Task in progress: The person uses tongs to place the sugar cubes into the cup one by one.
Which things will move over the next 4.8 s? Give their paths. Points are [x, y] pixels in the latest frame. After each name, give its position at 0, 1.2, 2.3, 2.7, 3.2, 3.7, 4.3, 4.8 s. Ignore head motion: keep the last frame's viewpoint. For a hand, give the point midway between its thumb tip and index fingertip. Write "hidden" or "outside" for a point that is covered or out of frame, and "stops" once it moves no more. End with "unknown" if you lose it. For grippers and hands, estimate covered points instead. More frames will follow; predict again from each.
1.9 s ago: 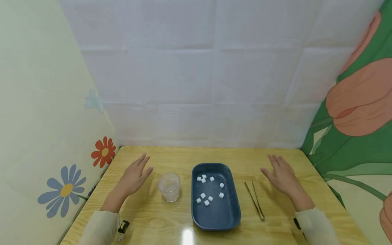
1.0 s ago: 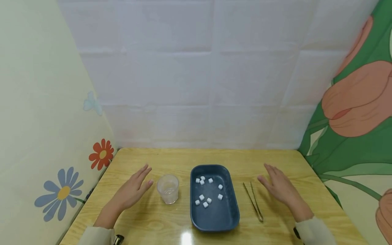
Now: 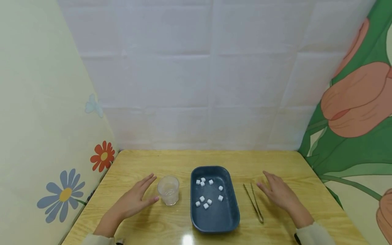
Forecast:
metal tongs: [254, 203] [254, 203] [254, 201] [254, 201] [253, 201] [252, 199] [254, 184] [253, 179]
left hand: [157, 188] [161, 193] [166, 189] stops
right hand: [263, 179] [261, 190] [258, 208] [256, 212] [255, 210] [259, 209] [260, 192] [256, 183]

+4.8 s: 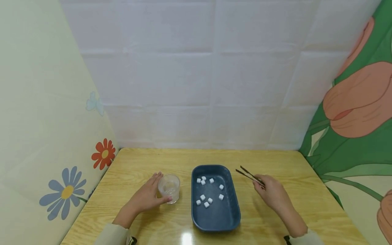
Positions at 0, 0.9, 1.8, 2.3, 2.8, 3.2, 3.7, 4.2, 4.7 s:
metal tongs: [254, 178] [241, 185] [235, 186] [235, 187] [235, 187] [234, 187] [234, 187] [233, 186] [231, 184]
right hand: [257, 182] [243, 189] [238, 191] [238, 192] [236, 193] [235, 193] [234, 193] [234, 191] [233, 188]

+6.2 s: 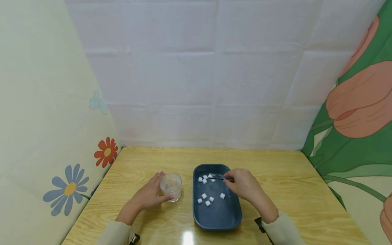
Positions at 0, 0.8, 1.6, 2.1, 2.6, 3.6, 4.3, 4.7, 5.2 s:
metal tongs: [224, 178] [216, 175] [205, 176] [197, 178] [189, 181] [182, 185] [179, 186] [180, 185] [188, 179]
white sugar cube: [210, 176] [202, 175] [191, 176] [183, 178] [176, 183] [170, 187] hidden hidden hidden
right hand: [225, 182] [217, 179] [205, 179] [198, 181] [191, 185] [183, 189] [180, 190] [180, 188] [189, 182]

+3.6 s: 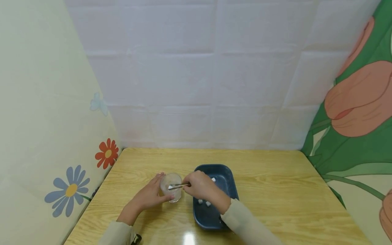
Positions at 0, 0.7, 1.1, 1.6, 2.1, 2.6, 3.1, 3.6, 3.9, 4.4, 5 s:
metal tongs: [182, 185] [179, 186] [180, 185] [188, 179] [199, 173] [206, 172] [215, 176] [221, 179] [225, 182] [230, 184] [232, 188]
right hand: [183, 189] [180, 190] [180, 189] [189, 182] [200, 177] [207, 177] [218, 181] [224, 184] [227, 186] [232, 188] [235, 191]

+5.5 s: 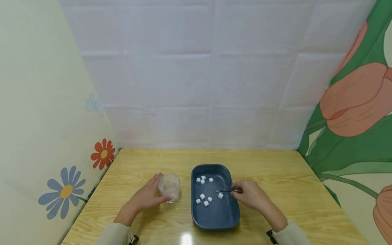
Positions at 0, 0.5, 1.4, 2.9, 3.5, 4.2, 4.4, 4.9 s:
metal tongs: [231, 190] [232, 192] [233, 194] [232, 192] [230, 188] [225, 184] [224, 183] [219, 181]
white sugar cube: [220, 195] [220, 195] [221, 195] [220, 192] [217, 188] [212, 183] [211, 183] [205, 181]
right hand: [234, 195] [235, 197] [236, 199] [235, 196] [232, 192] [227, 187] [226, 187] [220, 185]

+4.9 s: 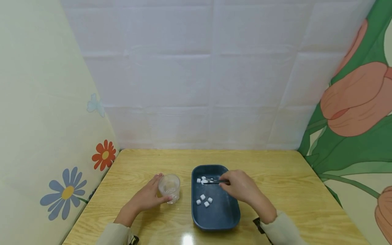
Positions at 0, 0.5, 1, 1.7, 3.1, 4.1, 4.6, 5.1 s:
metal tongs: [219, 182] [214, 180] [210, 181] [203, 180] [189, 182] [182, 184] stops
white sugar cube: [205, 182] [200, 180] [196, 180] [189, 180] [176, 182] [170, 186] [170, 188] hidden
right hand: [220, 186] [216, 184] [211, 184] [204, 184] [190, 185] [182, 189] stops

